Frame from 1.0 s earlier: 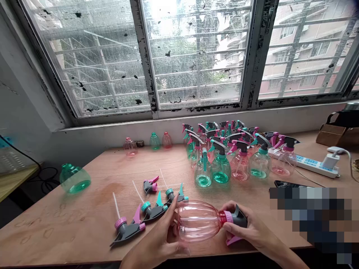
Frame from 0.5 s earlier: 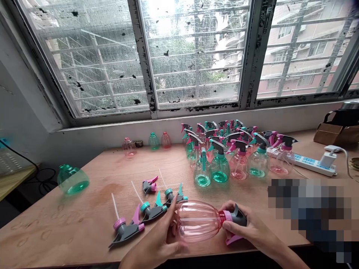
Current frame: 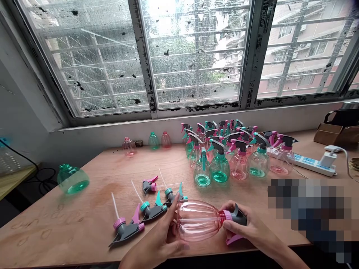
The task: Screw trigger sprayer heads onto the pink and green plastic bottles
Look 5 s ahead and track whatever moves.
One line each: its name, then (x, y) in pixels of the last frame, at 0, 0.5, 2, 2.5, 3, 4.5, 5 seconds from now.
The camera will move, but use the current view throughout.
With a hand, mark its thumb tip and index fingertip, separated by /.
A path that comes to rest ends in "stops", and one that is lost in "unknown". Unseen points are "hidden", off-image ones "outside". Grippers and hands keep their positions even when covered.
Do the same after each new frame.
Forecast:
left hand: (184, 247)/(176, 195) (186, 242)/(176, 195) (189, 244)/(181, 196) (185, 237)/(180, 196) (187, 247)/(182, 198) (185, 239)/(178, 195) (185, 240)/(179, 196)

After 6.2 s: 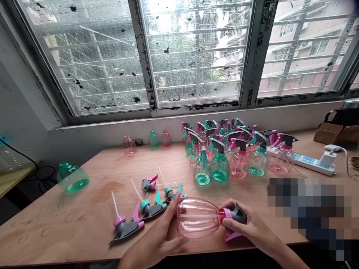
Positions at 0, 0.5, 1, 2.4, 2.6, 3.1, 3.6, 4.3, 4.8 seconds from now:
left hand: (185, 239)/(180, 196) (183, 237)/(179, 195) (185, 238)/(179, 195) (188, 243)/(180, 196) (187, 239)/(178, 193) (186, 242)/(179, 195) (187, 243)/(180, 197) (187, 241)/(180, 194) (190, 256)/(179, 194)

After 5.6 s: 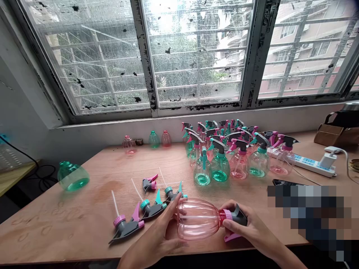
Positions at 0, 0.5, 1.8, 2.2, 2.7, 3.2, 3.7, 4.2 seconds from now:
left hand: (187, 245)/(179, 194) (184, 240)/(178, 196) (185, 247)/(181, 196) (185, 247)/(180, 195) (188, 244)/(176, 192) (185, 240)/(178, 194) (185, 241)/(180, 197) (185, 235)/(180, 196)

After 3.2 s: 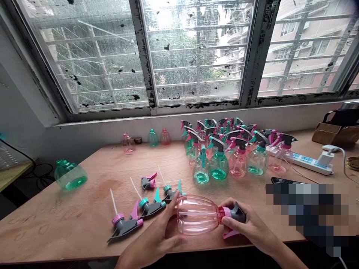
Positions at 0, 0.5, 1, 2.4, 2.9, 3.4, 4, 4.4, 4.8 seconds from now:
right hand: (221, 218)/(220, 215) (221, 218)/(220, 214) (220, 222)/(220, 212) stops

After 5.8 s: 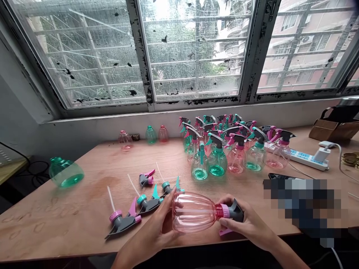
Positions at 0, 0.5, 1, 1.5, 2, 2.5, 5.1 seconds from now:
right hand: (218, 220)/(219, 212) (217, 220)/(218, 213) (217, 219)/(218, 216) (217, 219)/(219, 217) (218, 217)/(220, 218) (218, 217)/(221, 219) (218, 208)/(219, 208)

